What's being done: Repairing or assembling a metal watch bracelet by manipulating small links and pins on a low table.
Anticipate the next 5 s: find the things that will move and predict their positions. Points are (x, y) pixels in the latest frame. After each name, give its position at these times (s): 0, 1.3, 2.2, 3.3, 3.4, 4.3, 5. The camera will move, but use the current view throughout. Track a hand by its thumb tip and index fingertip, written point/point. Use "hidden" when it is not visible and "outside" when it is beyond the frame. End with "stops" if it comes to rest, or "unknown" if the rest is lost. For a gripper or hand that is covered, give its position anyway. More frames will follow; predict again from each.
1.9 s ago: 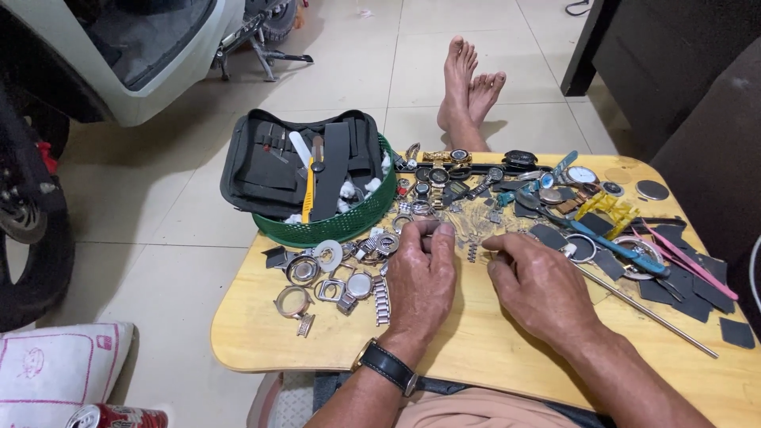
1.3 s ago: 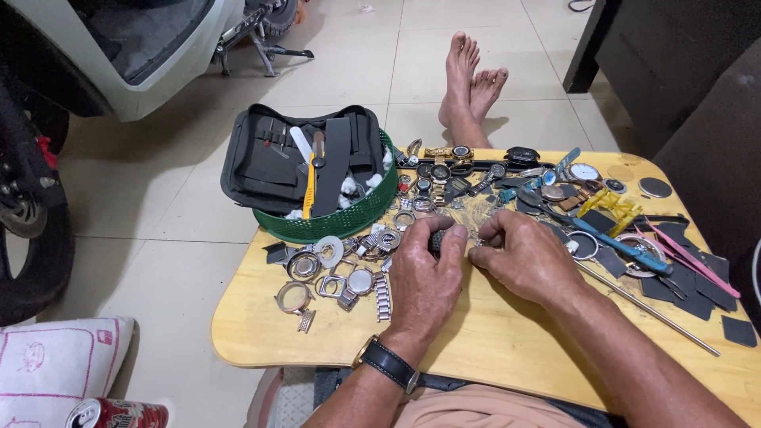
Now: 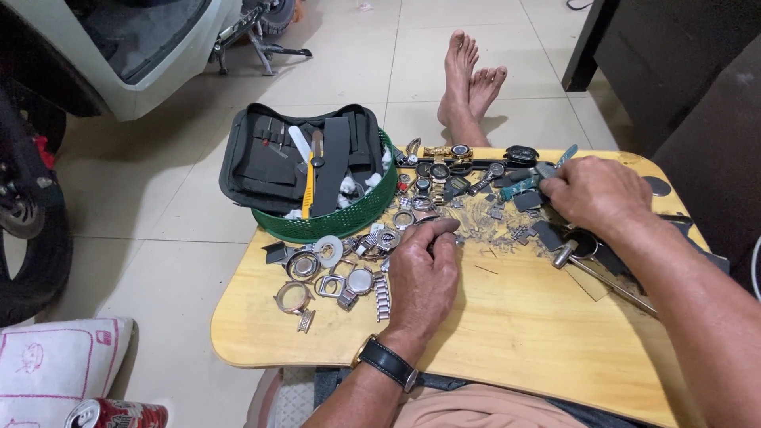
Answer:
right hand: (544, 183)/(561, 199) (552, 255)/(543, 237) (540, 219)/(537, 216) (468, 230)/(455, 205) (470, 231)/(454, 202) (507, 231)/(508, 218) (514, 254)/(511, 239)

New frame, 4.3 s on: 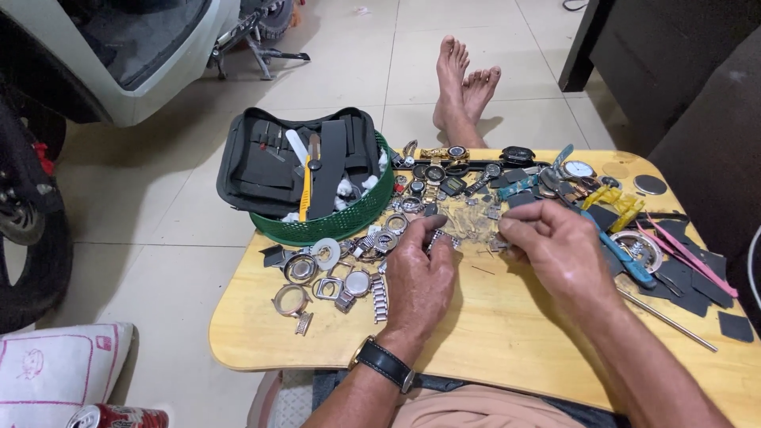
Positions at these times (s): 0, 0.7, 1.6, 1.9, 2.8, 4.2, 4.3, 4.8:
silver metal link watch bracelet: (439, 239) (442, 241) (470, 251) (474, 249) (473, 259) (478, 265) (477, 266) (466, 263)
left hand: (439, 243)/(446, 219) (440, 243)/(441, 219) (466, 253)/(462, 215) (463, 257)/(461, 213) (465, 258)/(457, 218) (474, 256)/(476, 255) (471, 254)/(477, 257) (461, 245)/(467, 249)
right hand: (503, 232)/(504, 220) (511, 255)/(507, 240) (492, 243)/(493, 230) (487, 251)/(488, 237) (491, 258)/(479, 234) (486, 260)/(500, 239) (485, 262)/(493, 244) (507, 248)/(501, 232)

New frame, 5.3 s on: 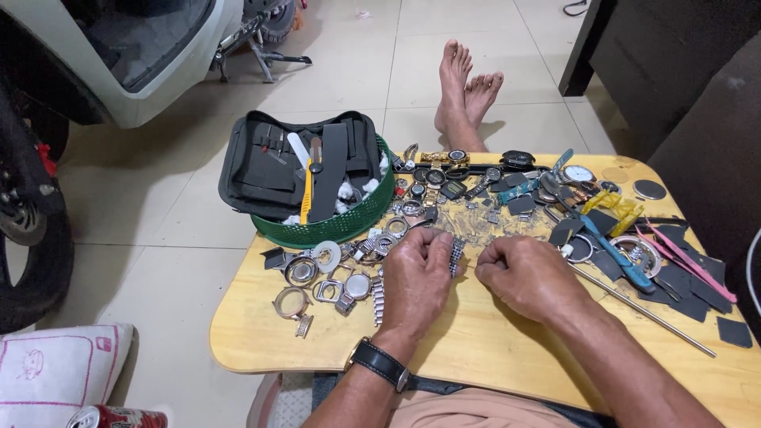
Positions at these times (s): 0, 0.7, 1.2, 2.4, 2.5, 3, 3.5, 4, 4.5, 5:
silver metal link watch bracelet: (455, 254) (469, 253) (473, 254) (476, 264) (476, 264) (472, 263) (469, 263) stops
left hand: (444, 236)/(449, 243) (457, 232)/(464, 241) (461, 233)/(468, 241) (477, 245)/(479, 250) (477, 245)/(479, 251) (467, 239)/(474, 249) (463, 237)/(472, 248) (460, 235)/(468, 242) stops
right hand: (485, 277)/(482, 275) (508, 249)/(502, 218) (494, 238)/(499, 224) (488, 255)/(485, 248) (488, 255)/(484, 248) (495, 244)/(491, 228) (496, 248)/(500, 230) stops

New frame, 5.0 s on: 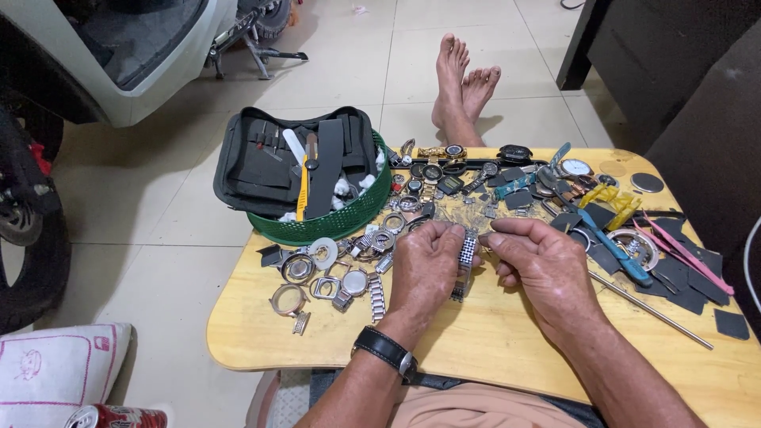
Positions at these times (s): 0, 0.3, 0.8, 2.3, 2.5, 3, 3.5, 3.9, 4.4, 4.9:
silver metal link watch bracelet: (467, 253) (466, 255) (467, 256) (482, 253) (486, 254) (487, 263) stops
small steel hammer: (639, 302) (639, 302) (639, 302) (626, 296) (624, 296) (593, 291) (578, 293) (578, 293) (576, 293) (570, 292)
left hand: (455, 231)/(463, 238) (455, 229)/(463, 236) (458, 230)/(466, 241) (482, 259)/(482, 261) (485, 261)/(483, 263) (486, 268)/(487, 262) (484, 269)/(488, 268) stops
right hand: (490, 241)/(496, 225) (489, 243)/(493, 227) (484, 245)/(486, 232) (560, 261)/(572, 259) (557, 265)/(567, 265) (538, 261)/(536, 258) (523, 263)/(522, 260) (525, 262)/(524, 257) (519, 266)/(515, 259) (527, 266)/(522, 249)

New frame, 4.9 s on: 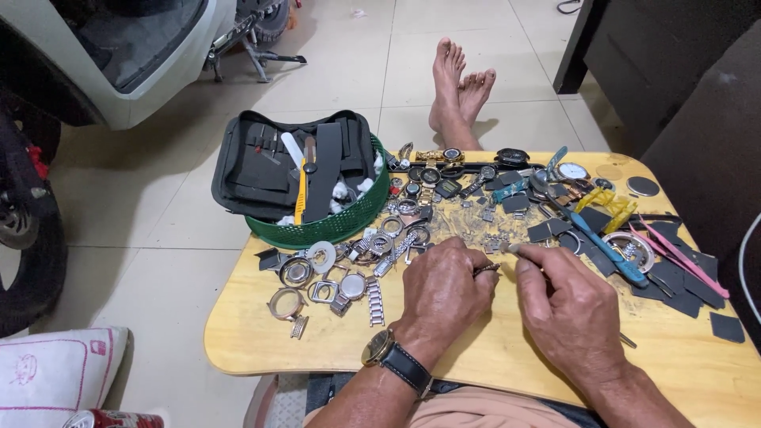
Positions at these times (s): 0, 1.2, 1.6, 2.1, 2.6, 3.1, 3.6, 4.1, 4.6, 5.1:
silver metal link watch bracelet: (485, 269) (482, 258) (442, 218) (415, 211) (420, 224) (425, 237) stops
small steel hammer: (568, 295) (580, 291) (637, 280) (632, 288) (636, 288) (632, 288) (628, 285) (628, 273) (644, 268) (642, 270)
thin gold card: hidden hidden hidden hidden hidden hidden hidden (545, 271) (562, 275) (562, 275)
left hand: (486, 272)/(485, 272) (478, 264)/(485, 264) (431, 214)/(456, 228) (433, 214)/(415, 185) (464, 235)/(460, 220) (520, 259)/(509, 251) (526, 226)/(526, 227) (491, 203)/(488, 205) (487, 203)/(489, 200) (523, 221)/(515, 213)
right hand: (526, 269)/(521, 252) (538, 264)/(537, 255) (594, 243)/(596, 239) (587, 253)/(597, 241) (576, 279)/(588, 277) (552, 284)/(560, 286) (562, 264)/(577, 247) (553, 238)/(558, 240) (596, 220)/(590, 216) (586, 227)/(588, 221)

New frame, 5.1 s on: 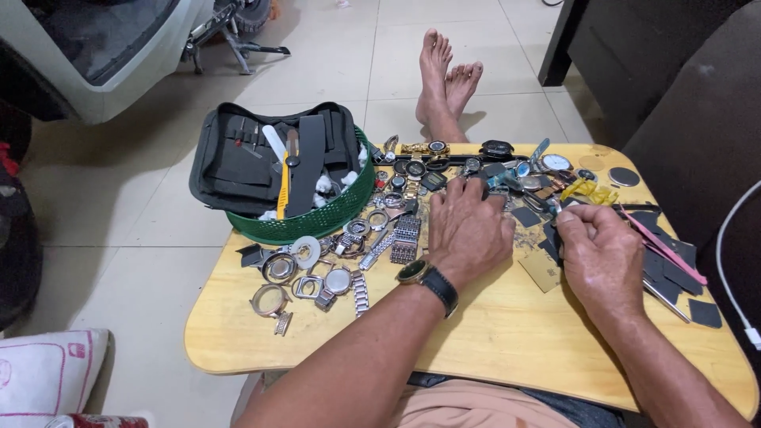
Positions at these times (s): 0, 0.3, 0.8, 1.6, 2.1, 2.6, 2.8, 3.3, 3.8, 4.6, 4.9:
small steel hammer: (621, 264) (623, 264) (624, 263) (624, 263) (624, 263) (623, 265) (625, 265) (637, 261) (638, 264) hidden hidden
teal patterned strap watch: (521, 170) (521, 170) (521, 170) (521, 170) (521, 170) (521, 170) (521, 170) (521, 170) (521, 170) (506, 168) (504, 163)
yellow plastic band holder: (590, 193) (590, 193) (590, 193) (590, 193) (590, 193) (590, 193) (590, 193) (590, 193) (597, 195) (605, 198) (605, 199)
left hand: (504, 218)/(497, 209) (489, 212)/(486, 206) (504, 208)/(504, 209) (521, 221)/(503, 226) (516, 210)/(491, 206) (510, 214)/(492, 209) (504, 221)/(491, 215) (482, 217)/(479, 212) (480, 192)/(469, 185) (453, 173)/(447, 176) (451, 176)/(446, 172)
right hand: (566, 222)/(568, 216) (576, 216)/(579, 213) (573, 219)/(574, 215) (572, 220)/(574, 215) (569, 221)/(572, 216) (570, 222)/(573, 217) (584, 219)/(586, 215) (596, 219)/(604, 210) (535, 190)/(535, 180) (522, 200)/(512, 199) (522, 203)/(504, 182)

